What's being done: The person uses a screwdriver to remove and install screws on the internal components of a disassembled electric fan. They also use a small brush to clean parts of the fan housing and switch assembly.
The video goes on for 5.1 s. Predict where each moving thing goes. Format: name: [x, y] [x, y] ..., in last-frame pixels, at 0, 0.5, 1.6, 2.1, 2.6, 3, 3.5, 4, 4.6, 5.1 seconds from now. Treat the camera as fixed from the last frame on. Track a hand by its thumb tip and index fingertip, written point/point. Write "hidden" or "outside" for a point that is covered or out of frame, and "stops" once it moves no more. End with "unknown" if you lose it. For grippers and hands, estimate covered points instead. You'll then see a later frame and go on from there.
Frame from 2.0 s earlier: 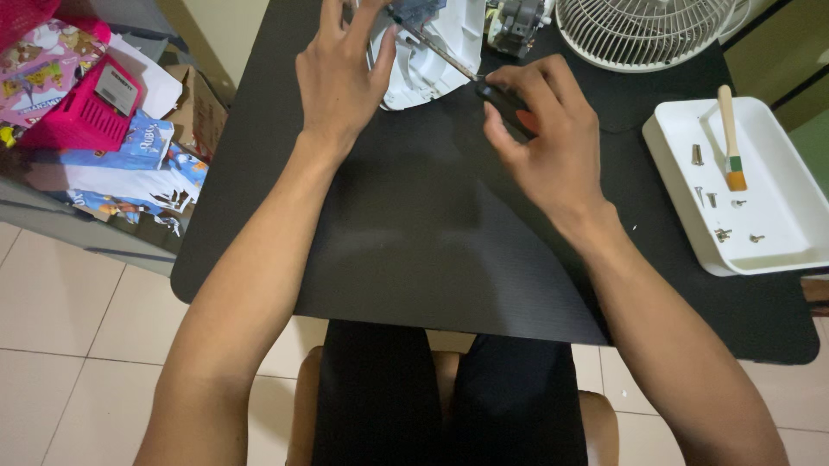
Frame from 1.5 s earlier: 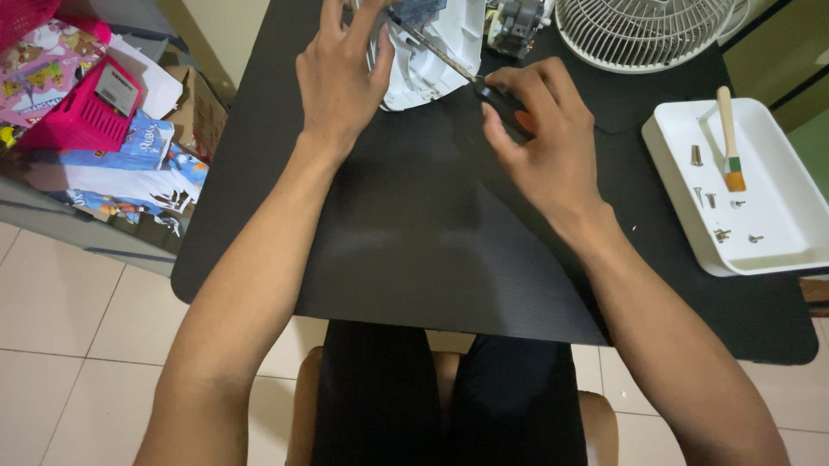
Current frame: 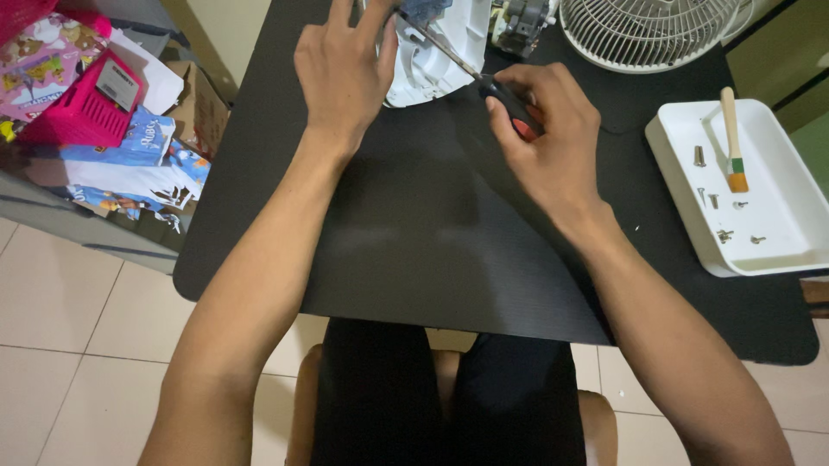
left hand: [390, 23]/outside [395, 24]/outside [389, 27]/[388, 8] [385, 23]/[384, 1] [389, 19]/outside [390, 19]/outside [386, 21]/outside [374, 23]/[383, 2] [370, 21]/outside [388, 18]/outside
right hand: [491, 102]/[502, 78] [491, 101]/[501, 78] [495, 103]/[504, 79] [493, 97]/[504, 76] [494, 100]/[505, 77] [496, 100]/[507, 77] [499, 96]/[510, 77] [504, 93]/[509, 79] [516, 85]/[516, 78] [516, 84]/[516, 79]

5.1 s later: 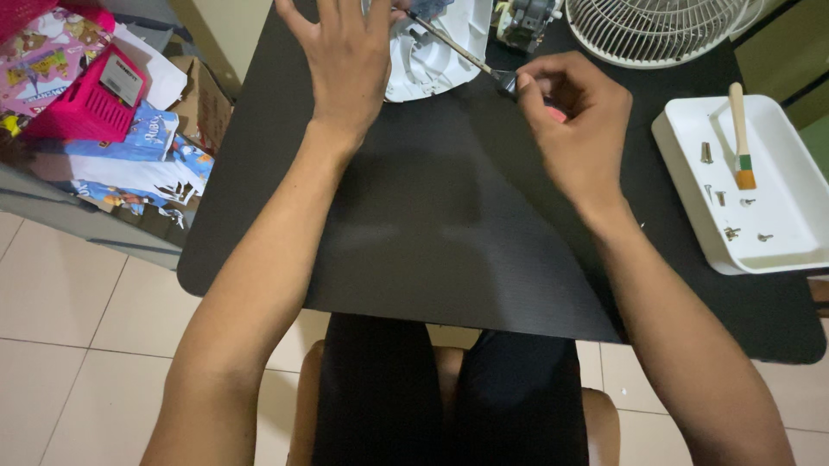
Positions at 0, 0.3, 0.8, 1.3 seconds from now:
black and red screwdriver: [501, 78] [502, 76] [516, 70] [519, 70]
right hand: [522, 78]/[521, 73] [510, 98]/[521, 73] [526, 90]/[536, 74] [524, 84]/[536, 72]

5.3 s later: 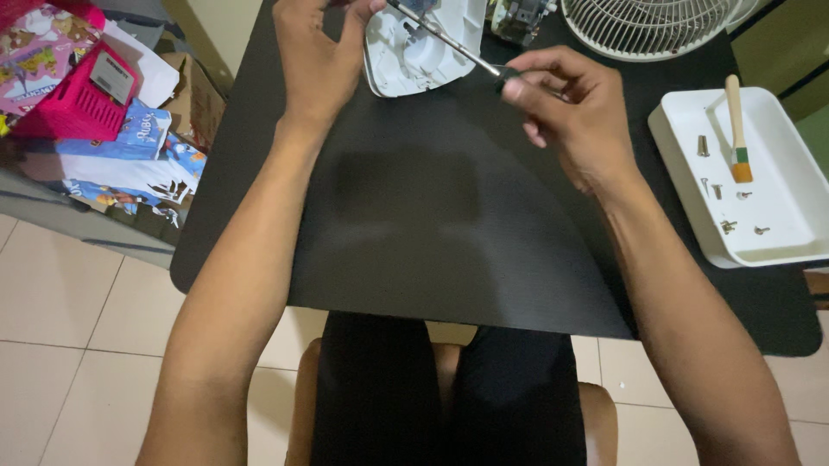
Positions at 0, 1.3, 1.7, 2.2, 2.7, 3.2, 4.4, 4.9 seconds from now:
black and red screwdriver: [500, 74] [554, 56] [700, 118] outside outside outside outside [734, 230]
small metal screw: hidden hidden hidden outside [813, 210] [801, 215] hidden hidden
right hand: [513, 84]/[511, 74] [567, 64]/[554, 59] [715, 132]/[689, 127] outside outside outside outside [734, 255]/[797, 226]

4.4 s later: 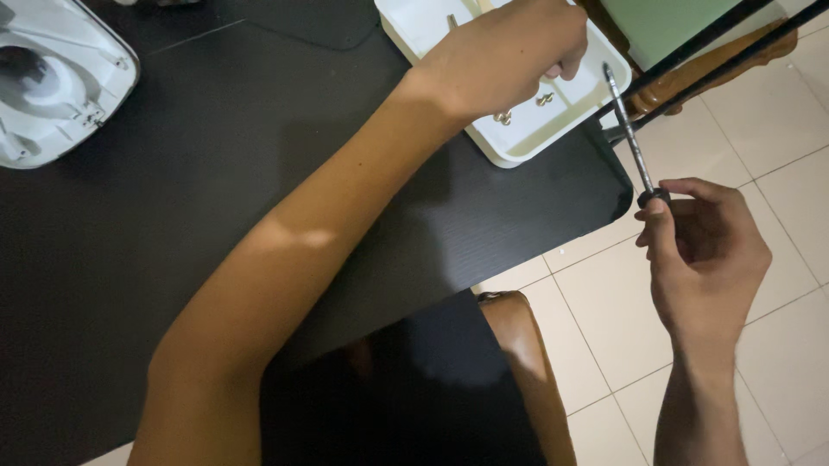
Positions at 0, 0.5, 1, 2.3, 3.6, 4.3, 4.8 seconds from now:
black and red screwdriver: [650, 192] [494, 153] [153, 4] [187, 11] [199, 20] [197, 28] [205, 18]
right hand: [652, 204]/[667, 193] [505, 183]/[548, 127] [177, 29]/outside [211, 35]/outside [226, 39]/[215, 10] [222, 45]/[209, 15] [222, 40]/[221, 8]

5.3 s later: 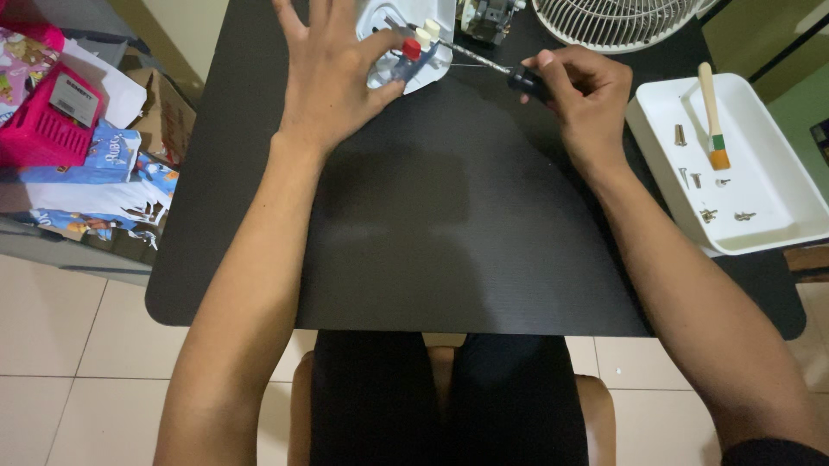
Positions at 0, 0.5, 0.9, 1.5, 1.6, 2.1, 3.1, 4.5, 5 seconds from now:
black and red screwdriver: [512, 74] [510, 84] [508, 89] [555, 58] [579, 47] [583, 25] [546, 70] [543, 76] [543, 76]
blue switch assembly with red and white buttons: [411, 62] [418, 81] [418, 91] [417, 101] [416, 101] [413, 103] [413, 102] [412, 99] [424, 80]
left hand: [394, 82]/[394, 53] [406, 116]/[405, 73] [406, 121]/[412, 82] [398, 118]/[415, 86] [397, 118]/[414, 88] [389, 113]/[415, 85] [418, 58]/[397, 65] [376, 98]/[388, 86] [440, 89]/[400, 59]
right hand: [543, 56]/[530, 71] [543, 53]/[528, 78] [536, 56]/[521, 81] [612, 28]/[581, 67] [641, 25]/[601, 61] [576, 55]/[593, 19] [544, 97]/[558, 59] [416, 124]/[421, 79] [451, 89]/[440, 66]

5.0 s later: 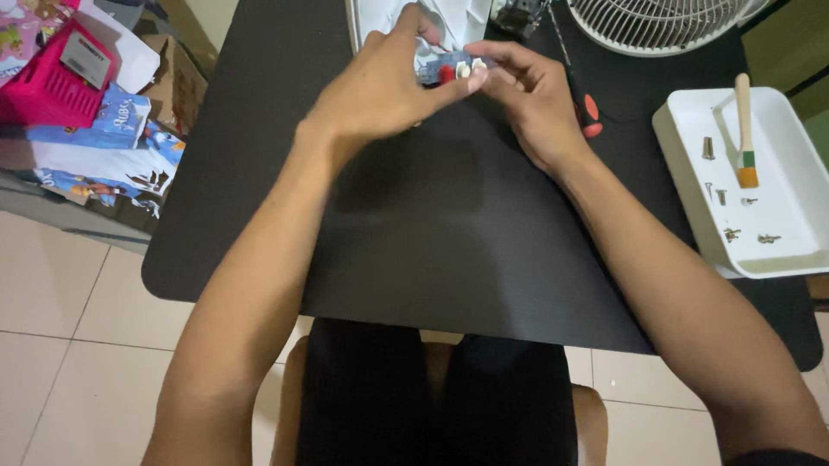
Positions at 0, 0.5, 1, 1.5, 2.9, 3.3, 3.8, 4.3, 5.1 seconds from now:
blue switch assembly with red and white buttons: [453, 67] [463, 62] [461, 64] [464, 63] [462, 70] [461, 71] [463, 73] [470, 75] [457, 72]
left hand: [467, 79]/[428, 44] [461, 55]/[459, 53] [464, 76]/[449, 45] [473, 79]/[454, 44] [469, 100]/[456, 43] [472, 101]/[469, 51] [476, 102]/[468, 58] [484, 107]/[473, 66] [468, 92]/[466, 64]
right hand: [478, 79]/[467, 55] [489, 63]/[473, 49] [480, 82]/[471, 53] [477, 81]/[470, 54] [494, 67]/[488, 61] [483, 81]/[486, 62] [485, 78]/[486, 59] [492, 71]/[498, 62] [479, 82]/[479, 56]

